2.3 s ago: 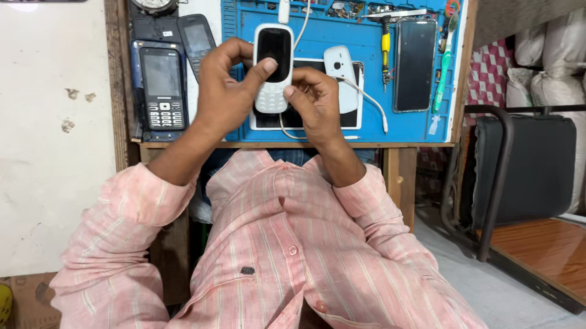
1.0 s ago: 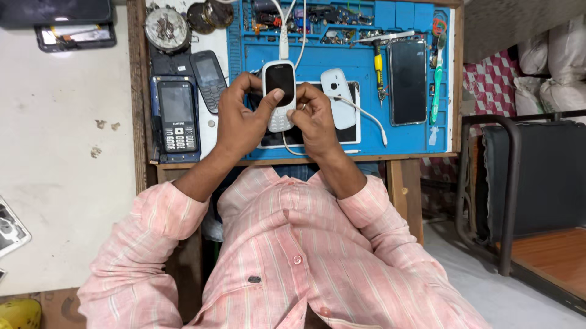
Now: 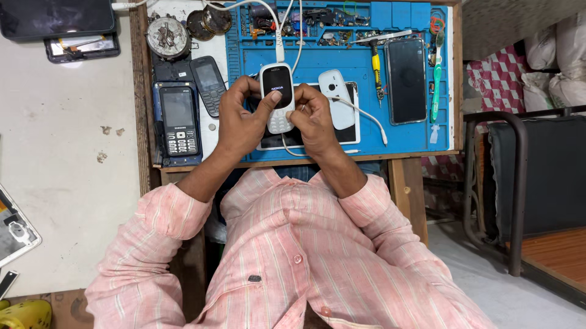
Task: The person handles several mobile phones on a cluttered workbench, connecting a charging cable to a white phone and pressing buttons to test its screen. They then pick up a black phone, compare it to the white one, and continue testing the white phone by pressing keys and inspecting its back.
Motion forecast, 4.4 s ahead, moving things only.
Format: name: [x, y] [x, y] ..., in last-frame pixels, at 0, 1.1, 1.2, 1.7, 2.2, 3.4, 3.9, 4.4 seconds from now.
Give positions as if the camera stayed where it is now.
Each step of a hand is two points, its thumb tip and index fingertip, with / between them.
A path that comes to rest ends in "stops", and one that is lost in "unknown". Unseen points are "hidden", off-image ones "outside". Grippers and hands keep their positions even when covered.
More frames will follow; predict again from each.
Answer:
right hand: [290, 113]/[290, 108] [291, 114]/[290, 108] [291, 114]/[290, 108] [291, 115]/[291, 109] [290, 115]/[290, 107] [287, 120]/[283, 101] [278, 135]/[281, 92] [275, 134]/[281, 93]

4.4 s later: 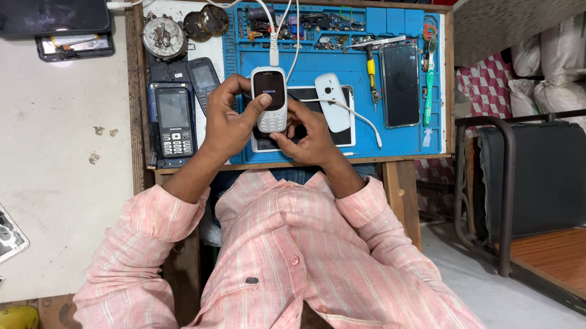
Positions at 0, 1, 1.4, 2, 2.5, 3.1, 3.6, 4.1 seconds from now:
right hand: [272, 136]/[278, 96] [272, 135]/[277, 94] [272, 135]/[277, 94] [271, 136]/[278, 95] [271, 135]/[278, 94] [272, 135]/[278, 94] [272, 136]/[279, 94] [288, 124]/[287, 84]

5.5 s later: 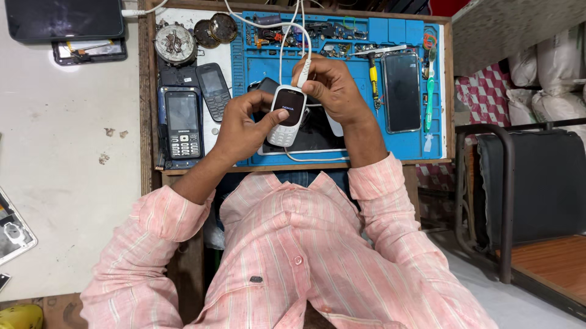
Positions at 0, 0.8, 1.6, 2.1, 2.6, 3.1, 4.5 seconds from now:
white charging cable: [301, 30] [304, 32] [305, 33] [306, 33] [309, 34] [307, 32] [337, 47]
right hand: [305, 88]/[296, 87] [306, 91]/[295, 85] [308, 89]/[297, 88] [309, 90]/[297, 88] [309, 88]/[298, 88] [305, 83]/[297, 85] [315, 103]/[309, 92]

